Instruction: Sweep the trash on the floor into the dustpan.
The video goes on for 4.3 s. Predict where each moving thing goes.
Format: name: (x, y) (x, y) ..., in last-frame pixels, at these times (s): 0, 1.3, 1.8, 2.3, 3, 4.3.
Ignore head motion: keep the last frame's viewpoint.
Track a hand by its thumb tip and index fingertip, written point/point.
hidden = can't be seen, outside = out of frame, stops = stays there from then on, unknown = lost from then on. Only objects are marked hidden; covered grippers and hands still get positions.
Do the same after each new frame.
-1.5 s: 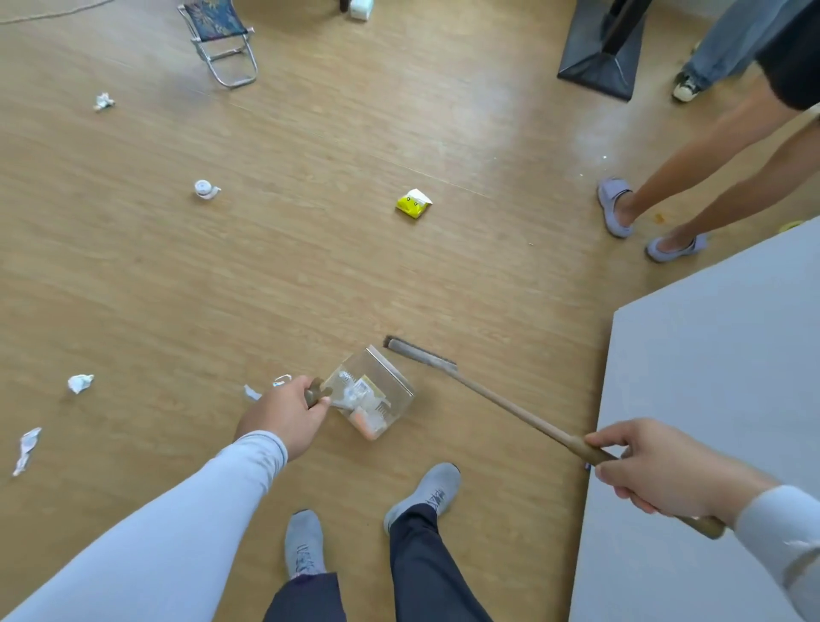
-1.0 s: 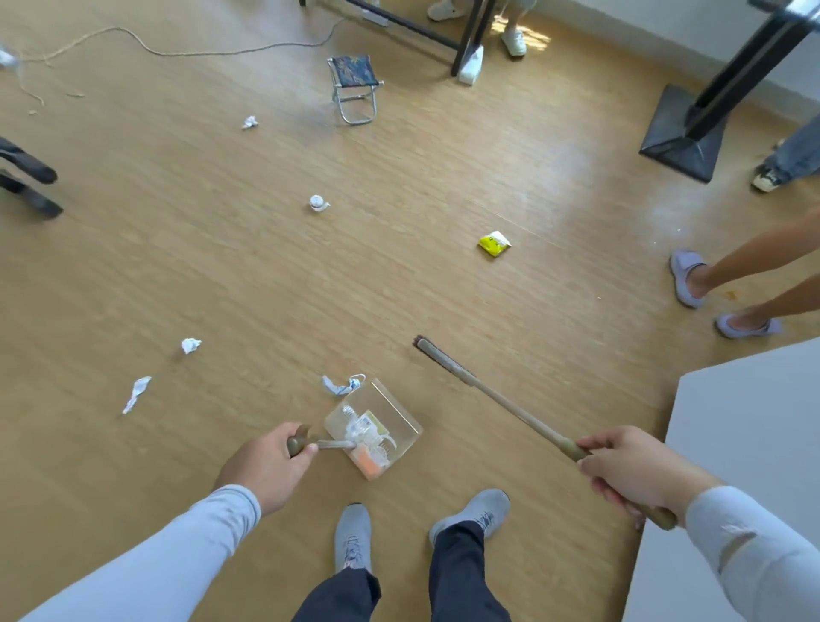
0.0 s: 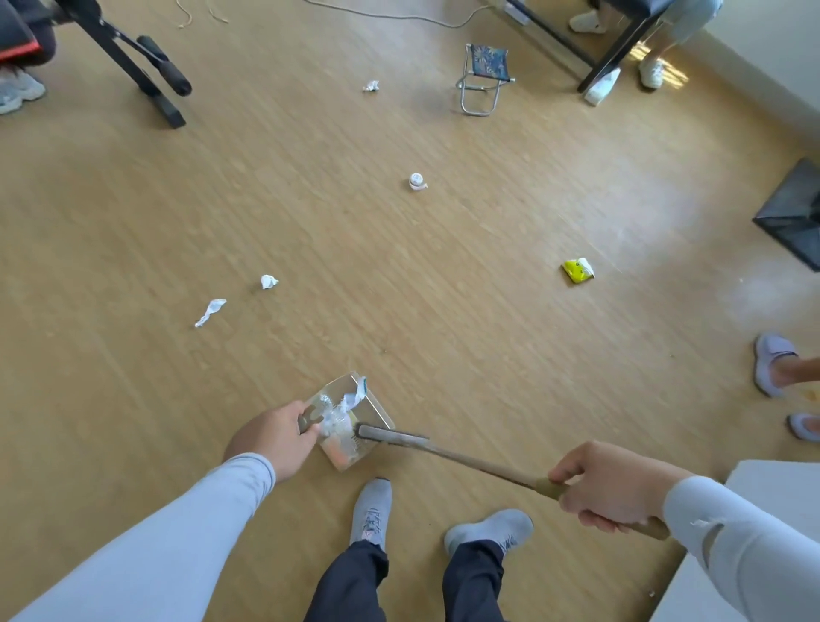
long-handled broom: (480, 464) (521, 443) (692, 411) (794, 329) (787, 215) (795, 229)
clear long-handled dustpan: (347, 421) (346, 386) (500, 294) (641, 243) (674, 165) (672, 180)
yellow and white packet: (578, 271) (578, 271) (578, 271) (578, 271) (578, 271) (671, 171)
twisted white wrapper: (351, 398) (326, 382) (480, 287) (625, 230) (660, 156) hidden
orange piece of trash: (334, 453) (346, 419) (496, 322) (636, 266) (667, 179) (661, 190)
left hand: (316, 419)/(309, 419) (305, 386)/(295, 384) (442, 283)/(437, 290) (588, 218)/(581, 221) (654, 150)/(647, 154) (663, 167)/(652, 170)
right hand: (574, 504)/(552, 491) (638, 515)/(614, 490) (809, 507)/(772, 477) outside outside outside

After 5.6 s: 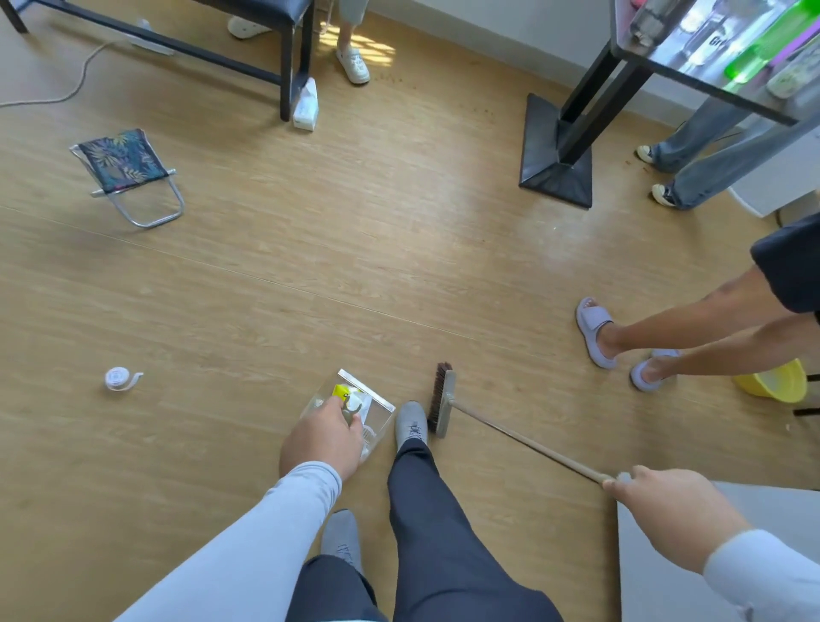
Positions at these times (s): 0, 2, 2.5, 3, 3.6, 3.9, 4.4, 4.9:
long-handled broom: (528, 442) hidden (565, 527) (563, 457) (324, 336) (124, 335) outside outside
clear long-handled dustpan: (359, 413) (402, 418) (394, 431) (349, 424) (35, 498) outside outside outside
yellow and white packet: (351, 399) (399, 406) (386, 417) (345, 414) (19, 492) outside outside outside
orange piece of trash: hidden (394, 452) (381, 466) (359, 463) (77, 525) outside outside outside
left hand: (351, 410)/(346, 414) (379, 422)/(372, 414) (372, 430)/(364, 422) (245, 503)/(244, 505) outside outside outside outside

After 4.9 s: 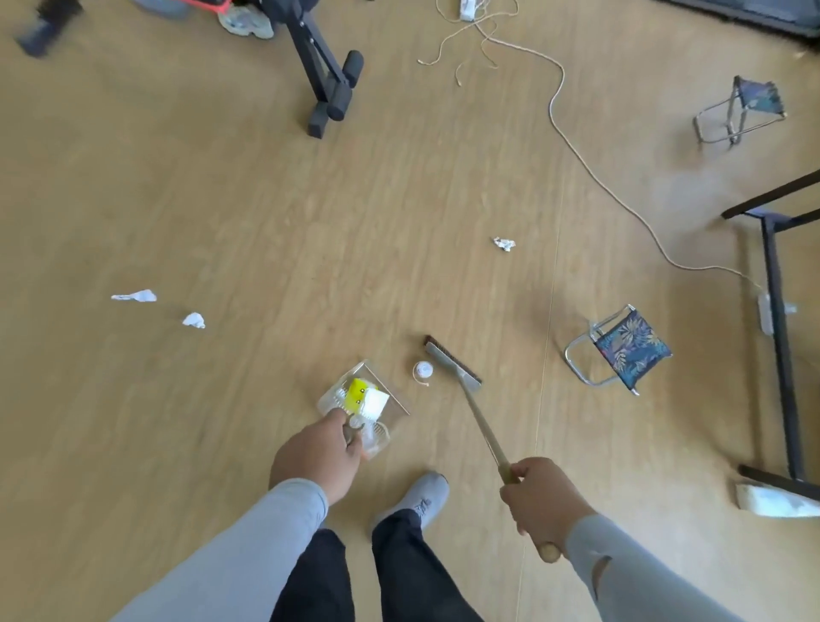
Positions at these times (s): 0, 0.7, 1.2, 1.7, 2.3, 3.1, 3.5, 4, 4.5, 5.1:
long-handled broom: (487, 432) (586, 393) (649, 311) (668, 231) (661, 157) (660, 180) (643, 166) (494, 146) (303, 169) (156, 128)
clear long-handled dustpan: (364, 408) (389, 396) (473, 287) (503, 225) (540, 211) (538, 213) (532, 212) (416, 236) (205, 329) (112, 273)
yellow and white packet: (366, 399) (388, 380) (473, 273) (501, 212) (536, 200) (534, 202) (526, 200) (401, 222) (176, 326) (86, 269)
small white tape roll: (423, 371) (407, 403) (491, 296) (517, 231) (553, 212) hidden hidden hidden hidden hidden
crumpled printed paper scrap: (504, 244) (504, 244) (504, 244) (504, 244) (504, 244) (550, 211) (546, 210) (432, 225) (220, 311) (123, 254)
orange piece of trash: (345, 459) (385, 432) (469, 319) (499, 251) (544, 232) (544, 233) (540, 234) (441, 263) (249, 353) (152, 284)
left hand: (355, 428)/(345, 435) (345, 414)/(336, 416) (416, 294)/(410, 291) (473, 226)/(459, 232) (532, 221)/(523, 225) (527, 221)/(518, 226) (506, 230)/(505, 233) (375, 280)/(368, 275) (197, 393)/(204, 401) (88, 324)/(85, 329)
right hand: (520, 500)/(505, 489) (665, 478)/(654, 460) (695, 379)/(685, 380) (720, 284)/(708, 284) (705, 180)/(695, 184) (732, 195)/(713, 193) (711, 179)/(698, 179) (563, 143)/(558, 159) (376, 150)/(370, 161) (210, 105)/(212, 112)

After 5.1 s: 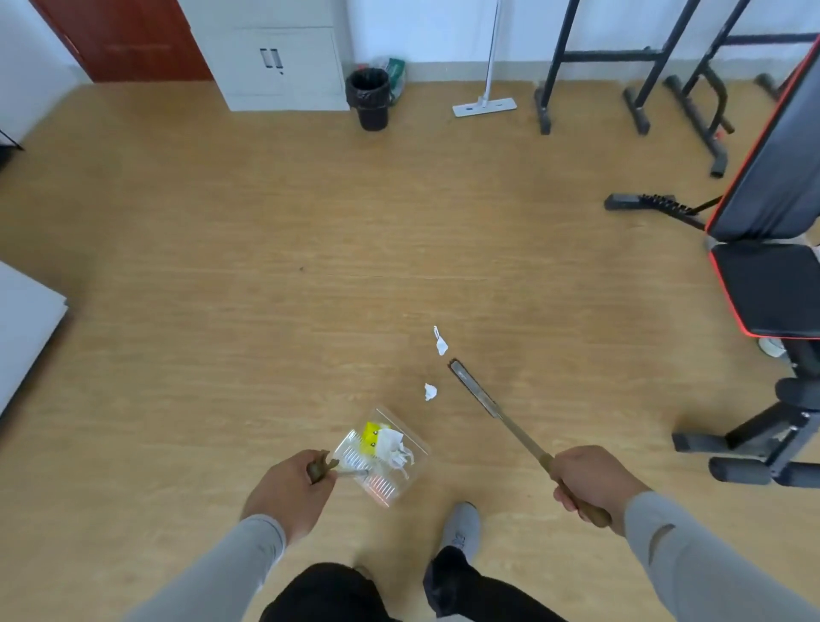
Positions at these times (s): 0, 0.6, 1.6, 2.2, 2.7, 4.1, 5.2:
long-handled broom: (523, 437) (470, 400) (486, 382) (476, 339) (466, 304) (404, 306) (395, 173)
clear long-handled dustpan: (381, 458) (374, 428) (355, 417) (351, 372) (365, 354) (277, 324) (292, 184)
yellow and white packet: (379, 439) (372, 414) (351, 402) (347, 360) (363, 342) (274, 309) (287, 173)
small white paper wad: (430, 391) (403, 367) (382, 417) (373, 374) (389, 353) (310, 318) (322, 176)
long twisted white paper scrap: (439, 341) (439, 341) (439, 341) (439, 341) (406, 294) (302, 305) (313, 166)
orange piece of trash: (377, 494) (375, 454) (351, 446) (346, 399) (364, 375) (282, 344) (299, 199)
left hand: (333, 467)/(331, 461) (356, 443)/(354, 439) (333, 427)/(335, 425) (334, 379)/(333, 382) (352, 367)/(352, 369) (229, 348)/(233, 346) (236, 192)/(235, 193)
right hand: (568, 482)/(561, 487) (503, 423)/(500, 434) (550, 413)/(545, 408) (525, 366)/(523, 360) (500, 321)/(496, 324) (433, 337)/(441, 342) (425, 189)/(422, 194)

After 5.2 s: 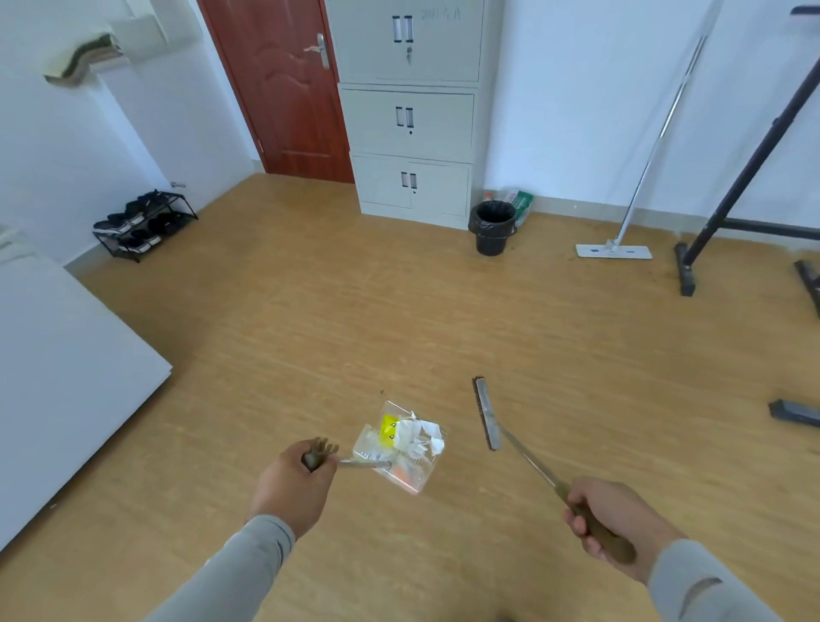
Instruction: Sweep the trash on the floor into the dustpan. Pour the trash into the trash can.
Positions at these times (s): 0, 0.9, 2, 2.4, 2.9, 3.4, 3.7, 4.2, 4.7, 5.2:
long-handled broom: (533, 460) (485, 293) (532, 182) (514, 155) (540, 134) (555, 117) (550, 114) (531, 112) (522, 114) (521, 117)
clear long-handled dustpan: (398, 449) (403, 271) (474, 169) (461, 141) (488, 120) (508, 100) (506, 98) (498, 99) (497, 105) (498, 106)
yellow and white packet: (396, 431) (401, 261) (473, 163) (461, 135) (488, 115) (508, 95) (507, 94) (501, 97) (502, 106) (505, 117)
small white paper wad: (437, 445) (429, 268) (493, 168) (478, 140) (504, 121) (520, 106) (513, 106) hidden hidden hidden
long twisted white paper scrap: (429, 428) (441, 303) (485, 222) (481, 195) (498, 176) (507, 157) (505, 157) hidden hidden hidden
orange piece of trash: (402, 473) (407, 293) (475, 191) (463, 159) (487, 139) (499, 121) (495, 114) (489, 111) stops
left hand: (331, 454)/(330, 448) (360, 276)/(359, 279) (438, 169)/(437, 172) (433, 144)/(433, 145) (457, 114)/(454, 118) (481, 89)/(477, 92) (488, 91)/(487, 93) (488, 102)/(488, 106) (483, 118)/(486, 115) (480, 121)/(483, 121)
right hand: (575, 507)/(569, 515) (504, 311)/(499, 317) (545, 191)/(541, 195) (524, 162)/(521, 166) (550, 142)/(545, 147) (562, 130)/(559, 128) (553, 127)/(551, 124) (532, 125)/(529, 120) (520, 127)/(517, 121) (519, 128)/(516, 125)

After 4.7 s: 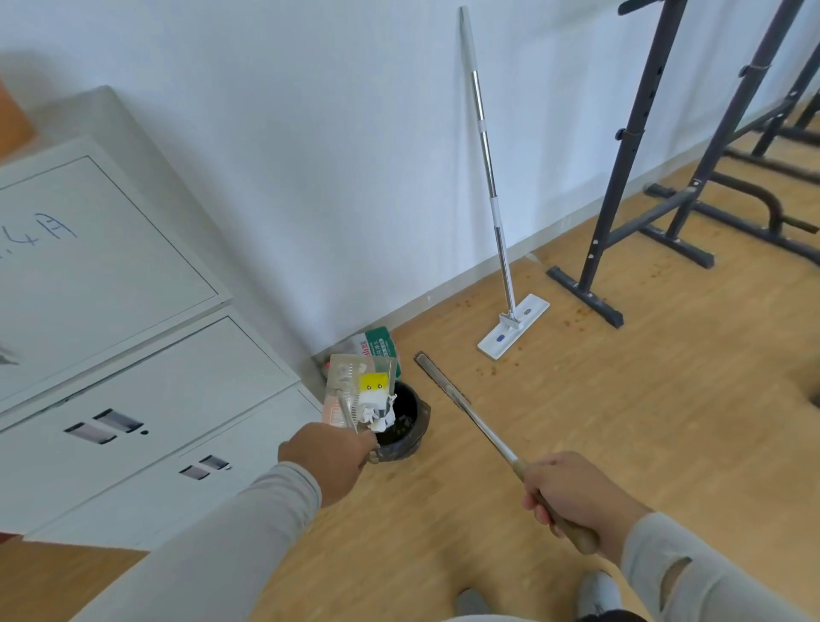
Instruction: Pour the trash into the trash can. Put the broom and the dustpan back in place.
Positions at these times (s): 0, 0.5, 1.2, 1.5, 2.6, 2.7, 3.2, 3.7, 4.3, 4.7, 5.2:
long-handled broom: (496, 441) (492, 439) (481, 437) (481, 435) (486, 429) (491, 424) (583, 339) (663, 326) (543, 277) (490, 250) (477, 230)
clear long-handled dustpan: (359, 394) (361, 390) (350, 392) (353, 394) (355, 392) (357, 392) (441, 352) (531, 339) (477, 326) (448, 319) (454, 313)
yellow and white packet: (373, 387) (398, 403) (404, 424) stops
orange piece of trash: (332, 413) (334, 407) hidden hidden hidden hidden hidden hidden (398, 430) stops
left hand: (363, 453)/(357, 433) (357, 459)/(360, 449) (342, 465)/(360, 455) (346, 471)/(361, 460) (337, 480)/(359, 465) (341, 470)/(360, 459) (417, 336)/(407, 331) (471, 310)/(468, 319) (458, 319)/(456, 327) (456, 311)/(451, 321) (477, 304)/(466, 313)
right hand: (534, 488)/(531, 496) (521, 477)/(521, 490) (516, 480)/(509, 484) (514, 475)/(507, 477) (520, 469)/(512, 473) (527, 459)/(518, 464) (606, 316)/(584, 325) (650, 283)/(650, 292) (545, 253)/(540, 256) (497, 237)/(495, 237) (486, 219)/(482, 218)

